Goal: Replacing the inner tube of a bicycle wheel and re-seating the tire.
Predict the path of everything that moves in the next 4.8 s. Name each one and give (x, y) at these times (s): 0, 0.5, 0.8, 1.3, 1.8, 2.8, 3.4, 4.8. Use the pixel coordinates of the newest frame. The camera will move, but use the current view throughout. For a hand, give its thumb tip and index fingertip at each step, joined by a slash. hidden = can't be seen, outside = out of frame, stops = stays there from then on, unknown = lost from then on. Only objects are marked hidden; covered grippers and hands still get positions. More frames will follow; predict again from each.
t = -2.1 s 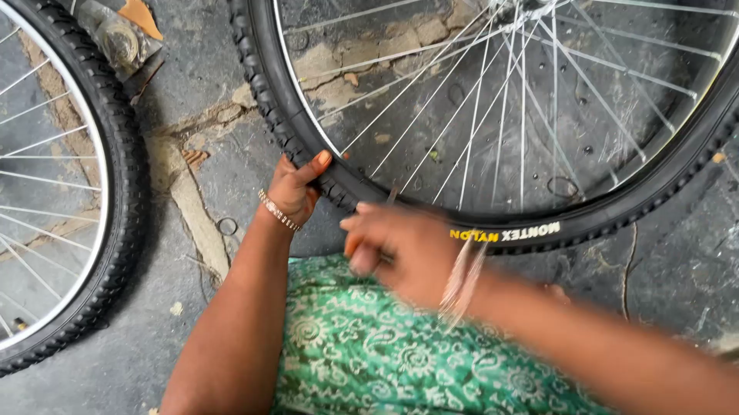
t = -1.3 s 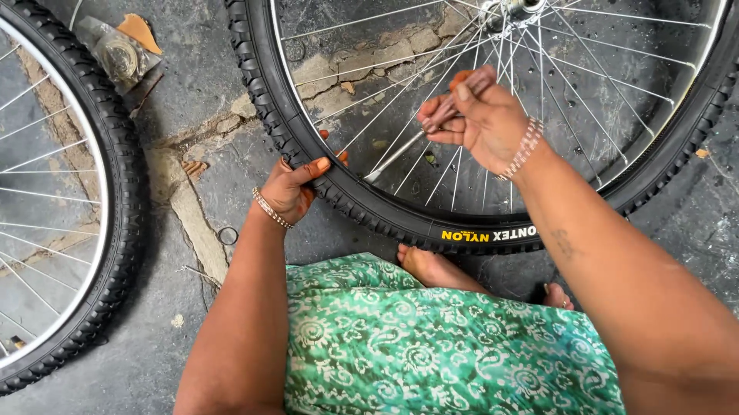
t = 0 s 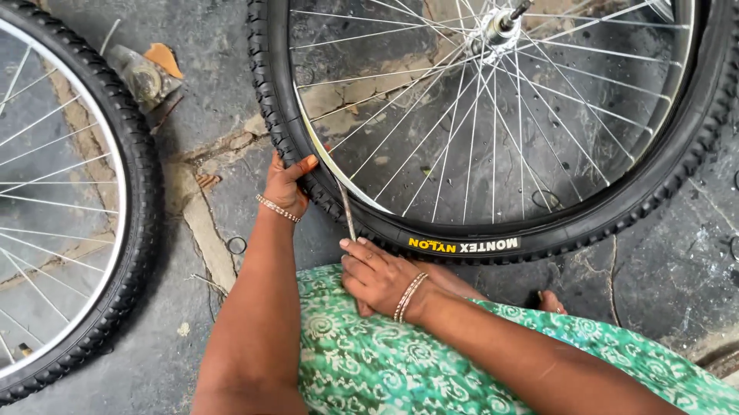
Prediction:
bicycle wheel with black Montex Nylon tire: (491, 40) (485, 12) (483, 12) (465, 10) (454, 0) (425, 18) (424, 19) (450, 21)
screwdriver with reddish-brown handle: (352, 236) (334, 205) (340, 188) (332, 200) outside hidden outside outside
left hand: (315, 159)/(303, 137) (320, 149)/(321, 141) (321, 149)/(328, 142) (314, 150)/(321, 141) (307, 136)/(313, 128) (270, 133)/(283, 133) (561, 250)/(556, 164) (582, 163)/(594, 130)
right hand: (357, 298)/(349, 276) (342, 256)/(329, 236) (350, 251)/(337, 224) (359, 257)/(336, 231) outside outside (589, 183)/(542, 177) (596, 169)/(596, 156)

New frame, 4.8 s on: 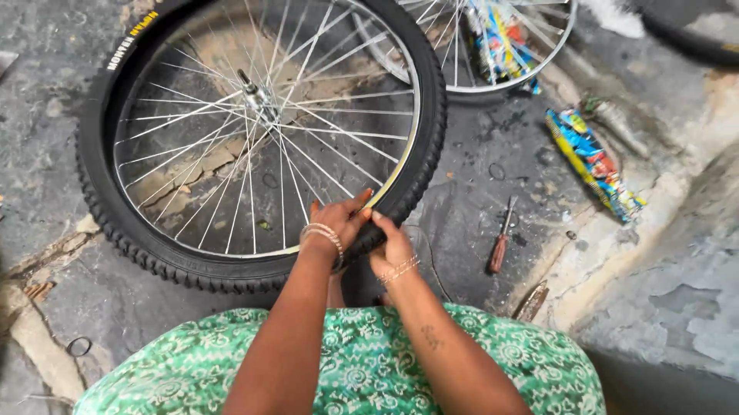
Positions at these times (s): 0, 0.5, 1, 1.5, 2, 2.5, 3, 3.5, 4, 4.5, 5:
bicycle wheel with black Montex Nylon tire: (263, 121) (292, 97) (296, 94) (301, 98) (314, 91) (297, 82) (320, 96) (314, 101) (316, 107) (311, 118) (299, 95)
left hand: (367, 209)/(370, 189) (370, 209)/(375, 194) (377, 210)/(378, 194) (371, 211)/(374, 197) (374, 210)/(373, 195) (367, 203)/(369, 189) (292, 264)/(278, 225) (207, 224)/(145, 228) (227, 261)/(207, 264) (176, 257)/(157, 281) (207, 242)/(200, 236)
right hand: (377, 213)/(376, 206) (385, 227)/(385, 215) (442, 204)/(402, 190) (407, 199)/(404, 195) (407, 213)/(413, 193) (418, 192)/(410, 186) (468, 196)/(450, 181) (447, 189)/(445, 186) (501, 235)/(528, 222) (491, 246)/(504, 238) (487, 153)/(442, 156)

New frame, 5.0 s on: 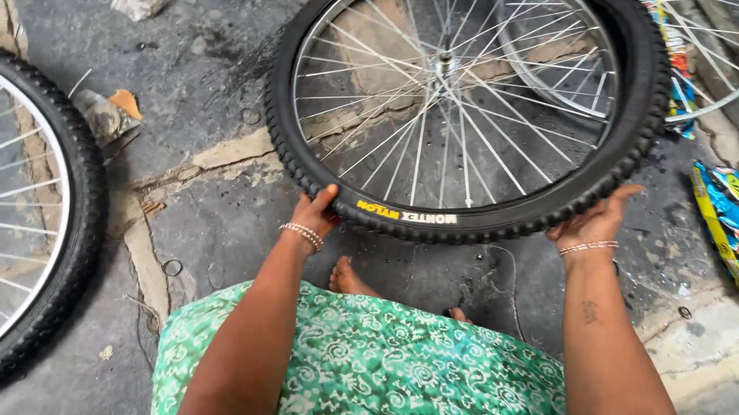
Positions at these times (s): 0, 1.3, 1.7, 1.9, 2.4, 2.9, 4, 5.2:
bicycle wheel with black Montex Nylon tire: (453, 78) (506, 127) (508, 130) (506, 125) (500, 129) (496, 132) (499, 130) (493, 123)
screwdriver with reddish-brown handle: hidden (514, 255) (467, 207) (439, 188) (437, 191) (420, 168) (441, 188) (411, 249)
left hand: (329, 187)/(324, 182) (379, 214)/(376, 195) (370, 220)/(372, 194) (364, 222)/(366, 193) (361, 221)/(366, 190) (362, 222)/(366, 192) (366, 221)/(370, 190) (364, 222)/(356, 215)
right hand: (643, 188)/(582, 178) (515, 310)/(519, 274) (495, 249)/(480, 232) (464, 212)/(450, 202) (478, 208)/(442, 206) (456, 180)/(443, 169) (476, 178)/(469, 175) (397, 288)/(392, 276)

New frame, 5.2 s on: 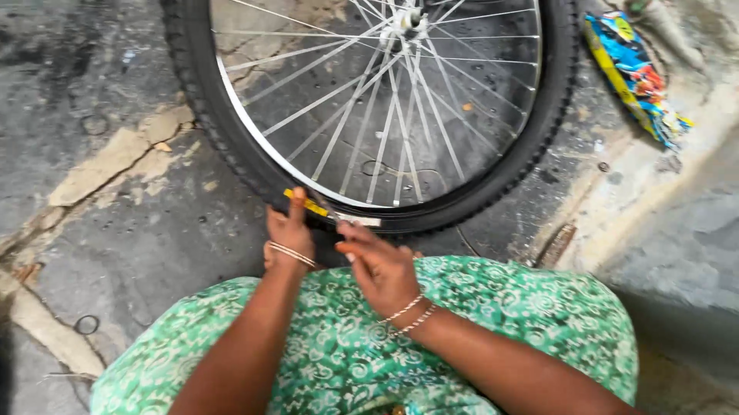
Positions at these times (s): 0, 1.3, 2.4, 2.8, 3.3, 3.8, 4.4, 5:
bicycle wheel with black Montex Nylon tire: (390, 35) (422, 52) (424, 65) (408, 37) (424, 52) (419, 57) (419, 53) (429, 38)
screwdriver with reddish-brown handle: (346, 227) (407, 174) (354, 246) (342, 265) (442, 189) (391, 159) (359, 195) (366, 275)
left hand: (299, 192)/(290, 186) (298, 181)/(284, 171) (289, 175)/(282, 163) (304, 192)/(304, 201) (308, 194)/(293, 185) (306, 195)/(295, 184) (306, 195)/(291, 182) (315, 206)/(302, 206)
right hand: (356, 251)/(346, 242) (444, 169)/(422, 163) (364, 300)/(350, 279) (357, 308)/(341, 290) (460, 202)/(445, 181) (408, 144)/(389, 145) (352, 186)/(354, 181) (382, 315)/(368, 297)

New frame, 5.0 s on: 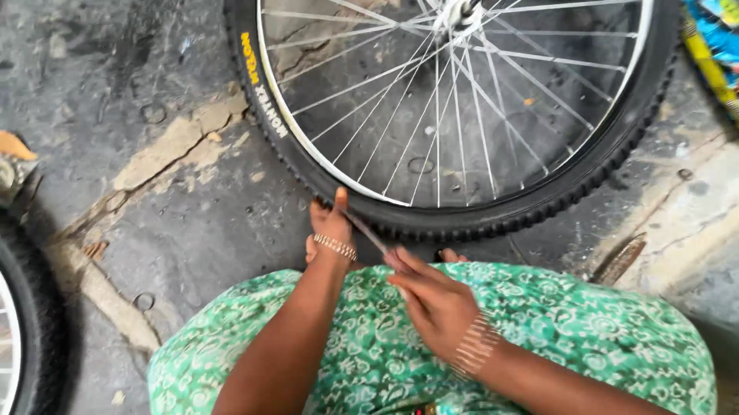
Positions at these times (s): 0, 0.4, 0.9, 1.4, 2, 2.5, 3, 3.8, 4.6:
bicycle wheel with black Montex Nylon tire: (453, 21) (454, 23) (454, 32) (452, 27) (474, 34) (464, 42) (466, 45) (482, 40) (473, 53)
screwdriver with reddish-brown handle: (389, 254) (450, 179) (424, 154) (405, 155) (382, 225) (374, 254) (384, 252) (391, 257) (618, 238)
left hand: (336, 191)/(322, 192) (339, 183)/(324, 180) (343, 190)/(345, 183) (343, 190)/(345, 182) (342, 184)/(338, 170) (336, 178)/(329, 166) (331, 174)/(319, 156) (338, 165)/(325, 159) (407, 255)/(413, 215)
right hand: (406, 293)/(392, 275) (481, 177)/(472, 165) (451, 140)/(437, 136) (418, 127)/(407, 128) (392, 266)/(382, 242) (372, 308)/(371, 286) (397, 305)/(384, 277) (399, 321)/(373, 291) (636, 285)/(638, 270)

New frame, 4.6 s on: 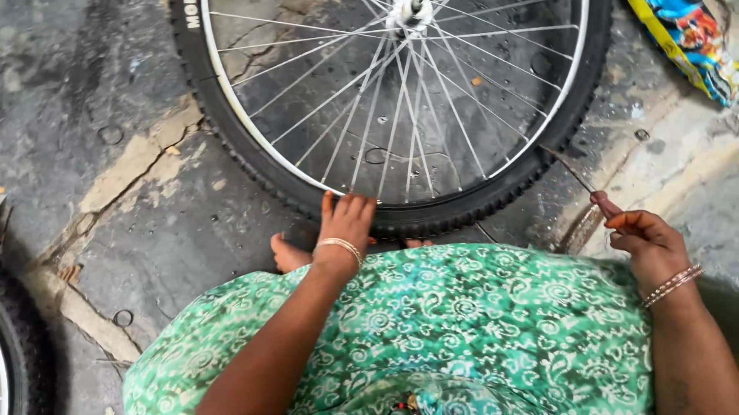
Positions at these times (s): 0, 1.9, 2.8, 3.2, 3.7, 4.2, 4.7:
bicycle wheel with black Montex Nylon tire: (404, 21) hidden (304, 42) stops
screwdriver with reddish-brown handle: (593, 194) (586, 155) stops
blue and yellow inner tube packet: (691, 40) (646, 28) (722, 215) outside outside outside outside
right hand: (615, 240)/(614, 225) (643, 97)/(687, 87) outside outside outside outside outside

